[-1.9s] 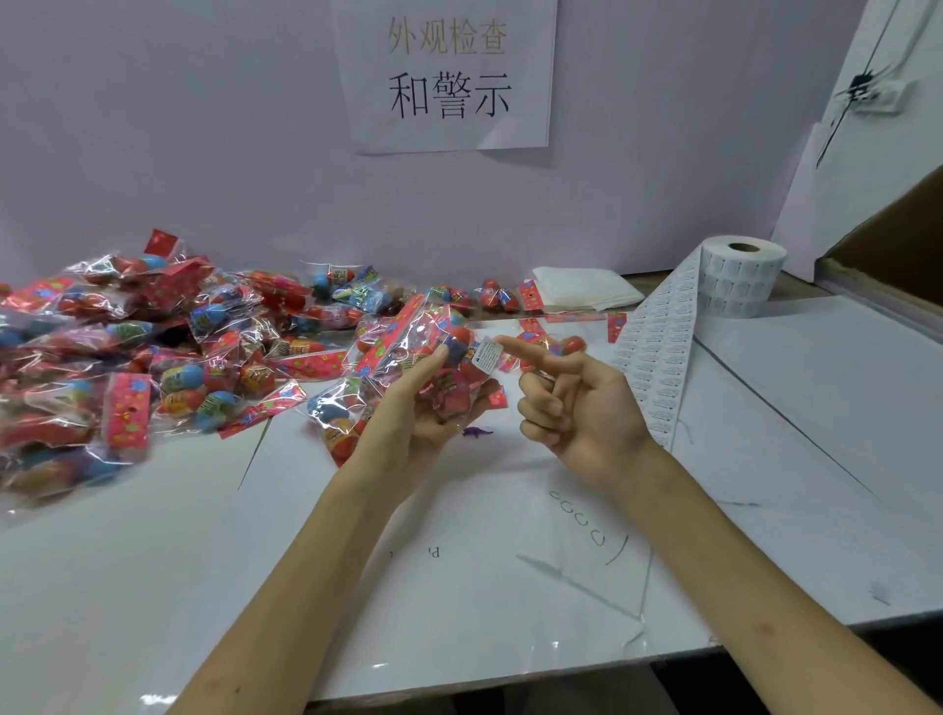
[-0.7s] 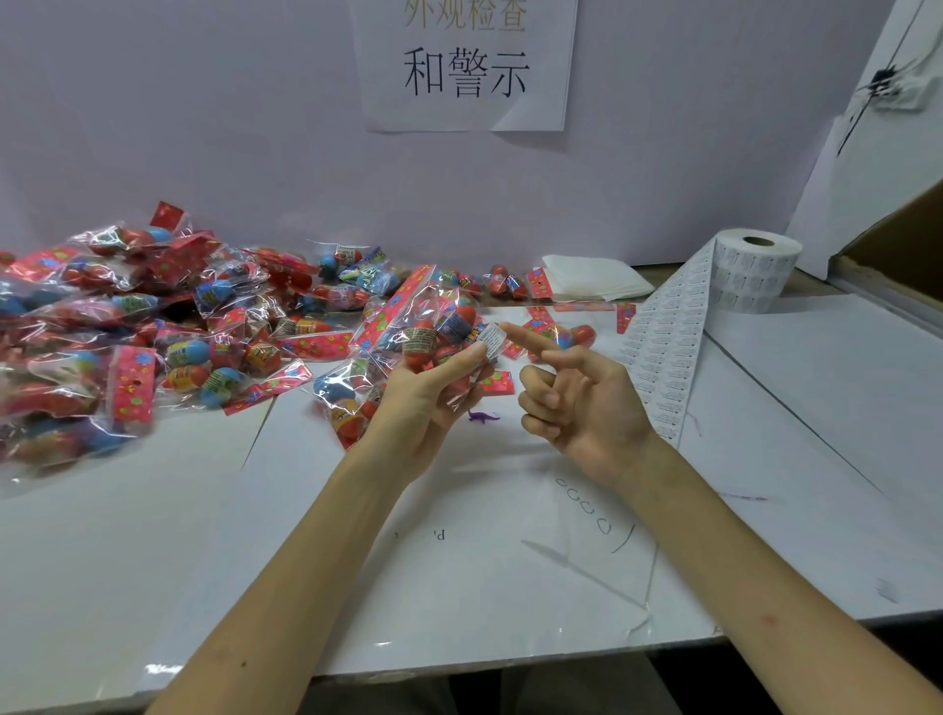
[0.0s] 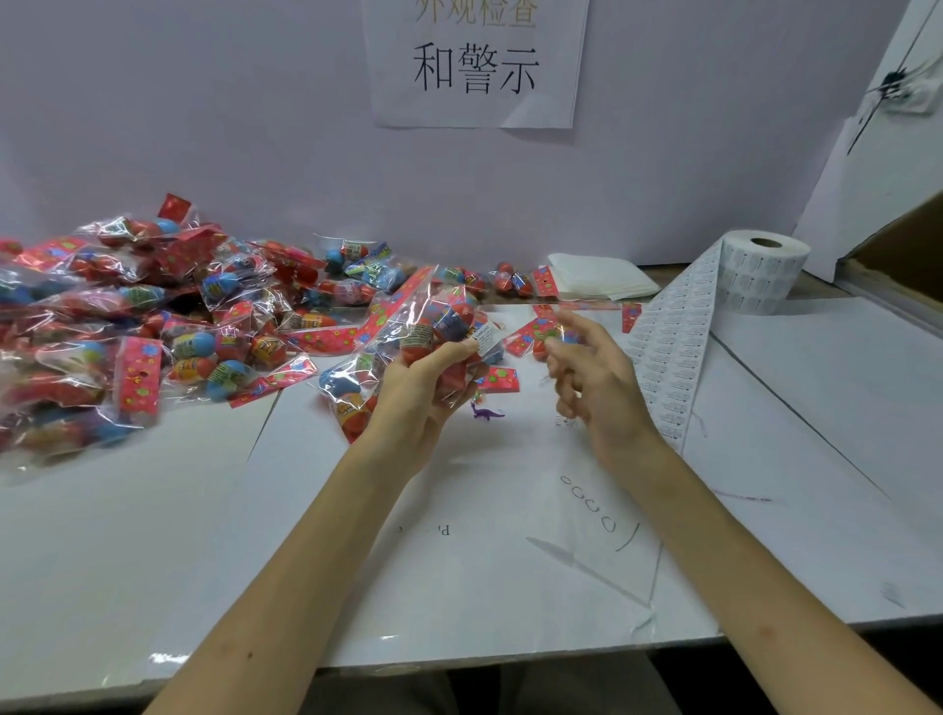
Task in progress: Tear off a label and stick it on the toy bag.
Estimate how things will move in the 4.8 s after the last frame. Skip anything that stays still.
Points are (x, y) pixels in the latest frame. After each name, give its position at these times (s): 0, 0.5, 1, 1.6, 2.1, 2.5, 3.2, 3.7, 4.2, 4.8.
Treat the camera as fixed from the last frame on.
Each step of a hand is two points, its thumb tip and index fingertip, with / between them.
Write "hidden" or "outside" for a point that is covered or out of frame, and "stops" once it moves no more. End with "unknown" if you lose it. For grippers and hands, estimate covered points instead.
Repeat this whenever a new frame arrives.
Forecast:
clear bag of toy eggs with red header: (435, 333) (469, 344) (467, 348) (470, 351) (467, 348) (472, 345) (467, 348) stops
small white label: (486, 338) (525, 369) (511, 359) (516, 362) (509, 360) (516, 360) (515, 367) (506, 377) stops
left hand: (476, 346)/(469, 332) (515, 372)/(512, 360) (496, 363)/(508, 357) (497, 368)/(505, 371) (493, 363)/(505, 364) (516, 366)/(517, 360) (512, 378)/(513, 367) (493, 390)/(501, 374) (497, 369)/(500, 364) (498, 367)/(499, 366)
right hand: (545, 341)/(551, 310) (529, 346)/(518, 357) (525, 351)/(511, 345) (504, 374)/(511, 345) (517, 364)/(508, 350) (521, 356)/(515, 355) (520, 362)/(514, 358) (511, 374)/(512, 365) stops

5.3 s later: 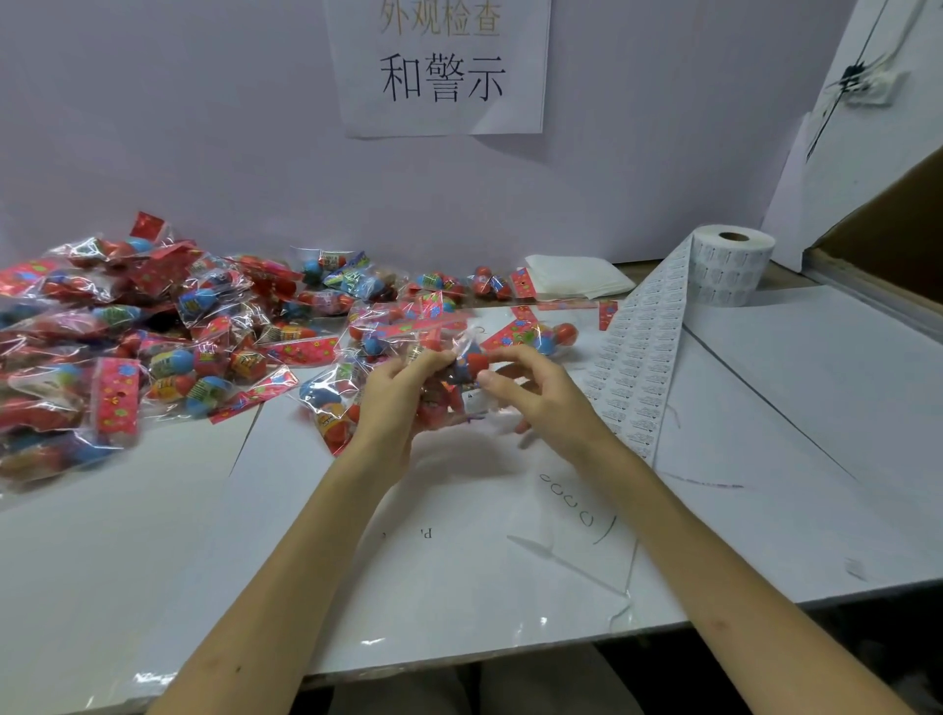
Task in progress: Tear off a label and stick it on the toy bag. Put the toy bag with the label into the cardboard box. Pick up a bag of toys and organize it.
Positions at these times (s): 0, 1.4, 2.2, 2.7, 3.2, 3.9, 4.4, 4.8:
clear bag of toy eggs with red header: (443, 376) (521, 396) (552, 349) outside hidden hidden hidden hidden
clear bag of toy eggs with red header: (533, 335) (533, 335) (533, 335) (533, 335) (530, 340) (469, 326) (464, 368) (462, 377)
left hand: (455, 355)/(455, 366) (482, 387)/(485, 371) (424, 337)/(433, 329) (425, 349)/(445, 342) (435, 358)/(452, 360) (463, 333)/(431, 328) (433, 337)/(440, 340) (418, 338)/(428, 344)
right hand: (482, 369)/(479, 359) (544, 354)/(521, 354) (564, 346)/(559, 341) (781, 245)/(772, 242) (542, 368)/(543, 321) (520, 322)/(509, 327) (511, 344)/(507, 340) (516, 343)/(516, 348)

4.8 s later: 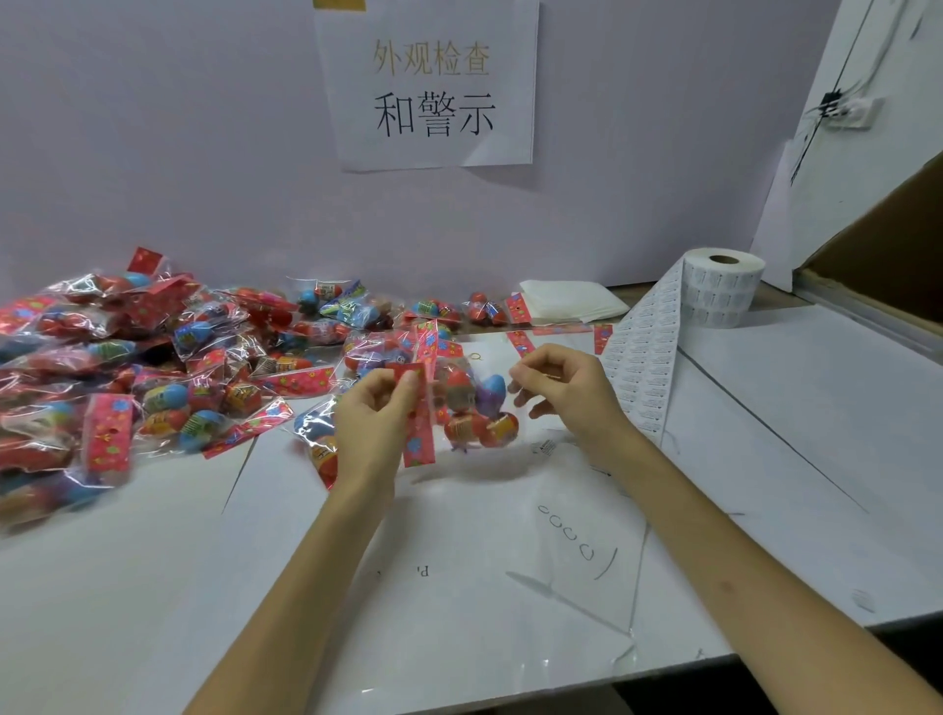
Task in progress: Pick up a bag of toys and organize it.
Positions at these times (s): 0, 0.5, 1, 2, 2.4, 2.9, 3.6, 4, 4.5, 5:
clear bag of toy eggs with red header: (457, 408) (445, 401) (416, 397) (421, 392) (425, 395) (463, 403) (476, 422) (476, 425) (482, 424) (463, 401)
left hand: (413, 369)/(423, 375) (390, 364)/(402, 371) (350, 367)/(360, 366) (367, 354)/(376, 356) (373, 355)/(382, 356) (467, 387)/(462, 402) (466, 385)/(465, 408) (464, 392)/(464, 395) (493, 422)/(490, 430) (466, 405)/(465, 409)
right hand: (511, 371)/(511, 376) (505, 367)/(501, 370) (475, 433)/(470, 407) (496, 427)/(488, 386) (475, 405)/(468, 389) (478, 402)/(468, 394) (483, 389)/(490, 400) (480, 404)/(478, 403) (490, 397)/(491, 396) (479, 404)/(472, 391)

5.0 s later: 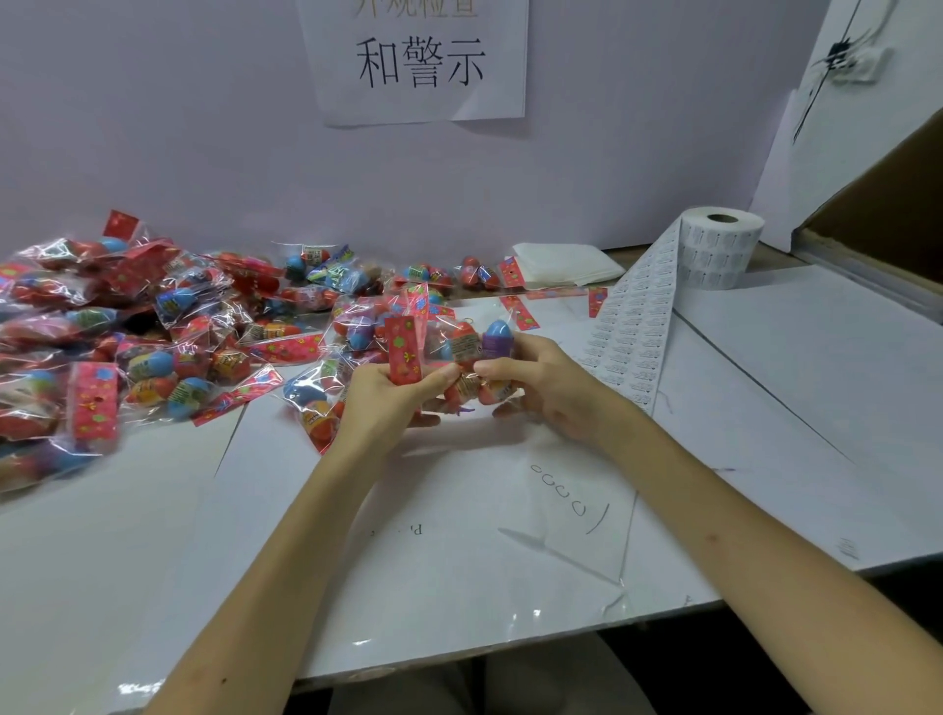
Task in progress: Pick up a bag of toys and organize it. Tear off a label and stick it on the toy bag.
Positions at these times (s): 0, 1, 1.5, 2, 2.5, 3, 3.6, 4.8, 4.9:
clear bag of toy eggs with red header: (454, 361) (481, 377) (481, 377) (481, 377) (481, 377) (481, 377) (481, 377) (456, 356) (444, 355)
small white label: hidden hidden hidden (609, 431) (650, 391) (471, 337) (476, 366) (520, 299) (512, 295)
left hand: (458, 367)/(457, 371) (443, 370)/(438, 360) (471, 380)/(472, 379) (566, 481)/(594, 452) (563, 484)/(595, 462) (479, 384)/(505, 362) (452, 388)/(494, 391) (452, 385)/(417, 361) (444, 367)/(424, 362)
right hand: (471, 366)/(464, 353) (561, 342)/(542, 304) (606, 466)/(610, 443) (609, 453)/(610, 454) (649, 395)/(650, 410) (476, 330)/(481, 333) (482, 366)/(480, 361) (513, 341)/(524, 297) (506, 336)/(513, 292)

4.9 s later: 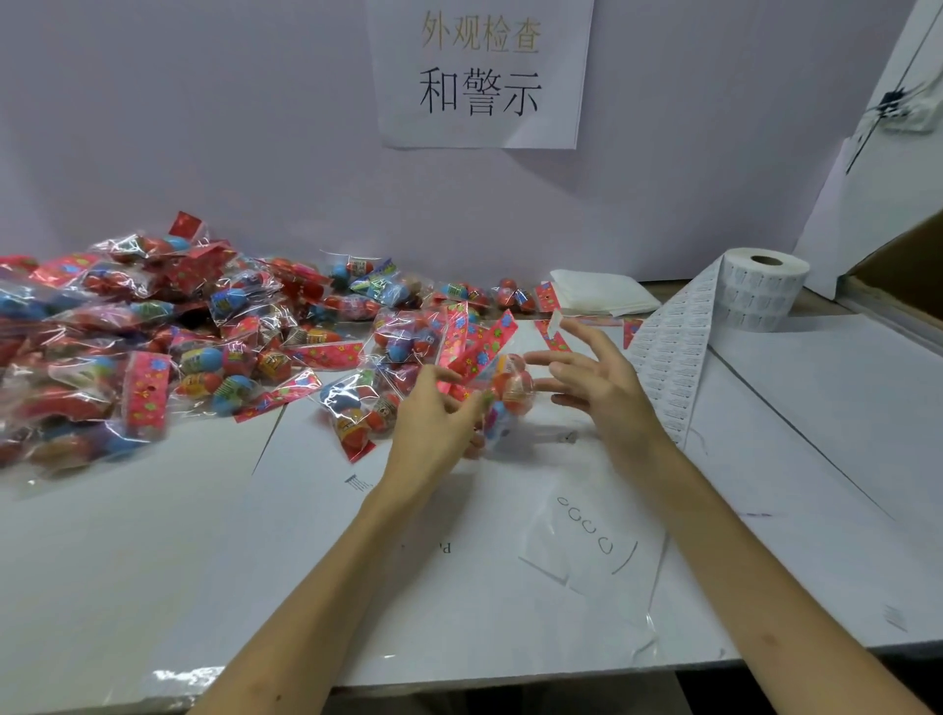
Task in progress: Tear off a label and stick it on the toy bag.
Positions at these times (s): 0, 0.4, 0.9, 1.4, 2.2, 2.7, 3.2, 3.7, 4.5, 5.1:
clear bag of toy eggs with red header: (483, 376) (464, 365) (436, 349) (437, 340) (433, 339) (422, 334) (458, 339) (490, 356) (476, 362) (483, 363)
small white label: (556, 323) (509, 333) (497, 337) (488, 345) (479, 348) (477, 358) (508, 381) (510, 383) (514, 386) (512, 393)
left hand: (481, 387)/(461, 380) (478, 363)/(490, 368) (457, 345)/(468, 340) (469, 343)/(483, 339) (471, 353)/(473, 342) (469, 359)/(452, 346) (502, 375)/(475, 348) (524, 397)/(511, 371) (510, 389)/(502, 372) (510, 378)/(508, 371)
right hand: (548, 363)/(557, 320) (538, 371)/(513, 333) (551, 367)/(500, 342) (537, 377)/(490, 349) (528, 384)/(484, 354) (522, 384)/(486, 360) (523, 369)/(521, 363) (512, 380)/(514, 385) (515, 383)/(524, 359) (516, 382)/(521, 371)

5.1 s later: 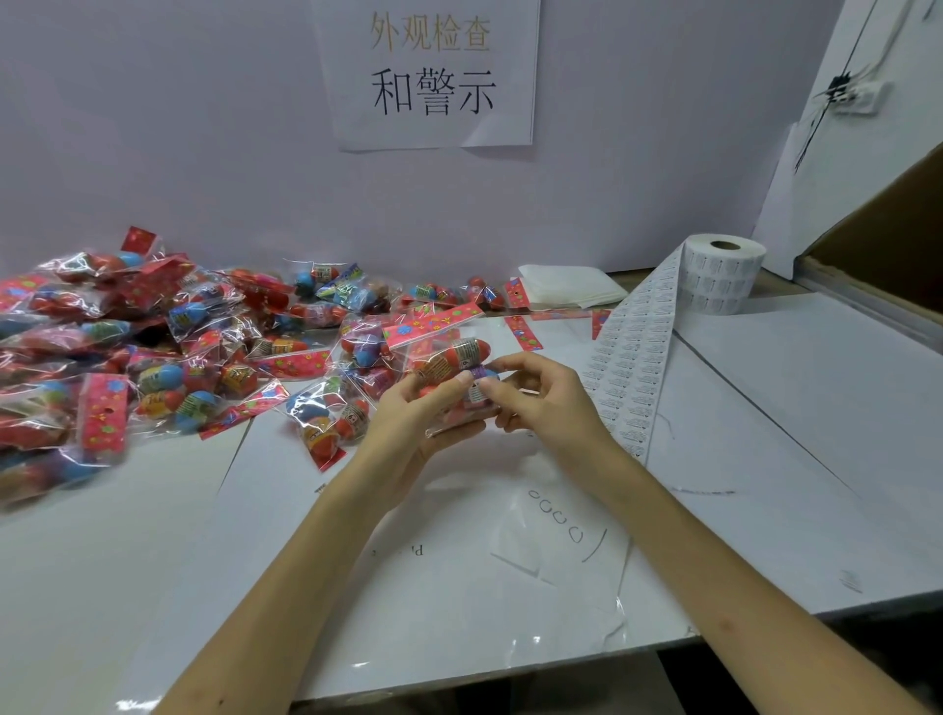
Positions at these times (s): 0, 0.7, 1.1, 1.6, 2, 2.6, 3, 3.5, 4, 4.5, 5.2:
clear bag of toy eggs with red header: (445, 363) (443, 366) (448, 366) (441, 380) (441, 376) (461, 398) (465, 401) (456, 404) (466, 402) (475, 376) (453, 375)
small white label: (477, 391) (484, 399) (488, 404) (481, 407) (475, 410) (488, 435) (486, 450) (470, 456) (483, 457) (490, 423) (478, 402)
left hand: (473, 375)/(474, 369) (472, 407)/(461, 383) (479, 405)/(469, 381) (471, 421)/(465, 390) (461, 364)/(458, 362) (470, 377)/(459, 374) (472, 387)/(467, 380) (459, 388)/(461, 387) (471, 377)/(471, 388) (488, 411)/(481, 394) (477, 388)/(470, 375)
right hand: (481, 380)/(485, 369) (477, 398)/(483, 364) (490, 401)/(488, 355) (485, 418)/(480, 366) (488, 402)/(479, 368) (473, 397)/(476, 379) (470, 423)/(471, 380) (467, 397)/(466, 380) (483, 399)/(484, 388) (495, 370)/(493, 368) (488, 398)/(473, 372)

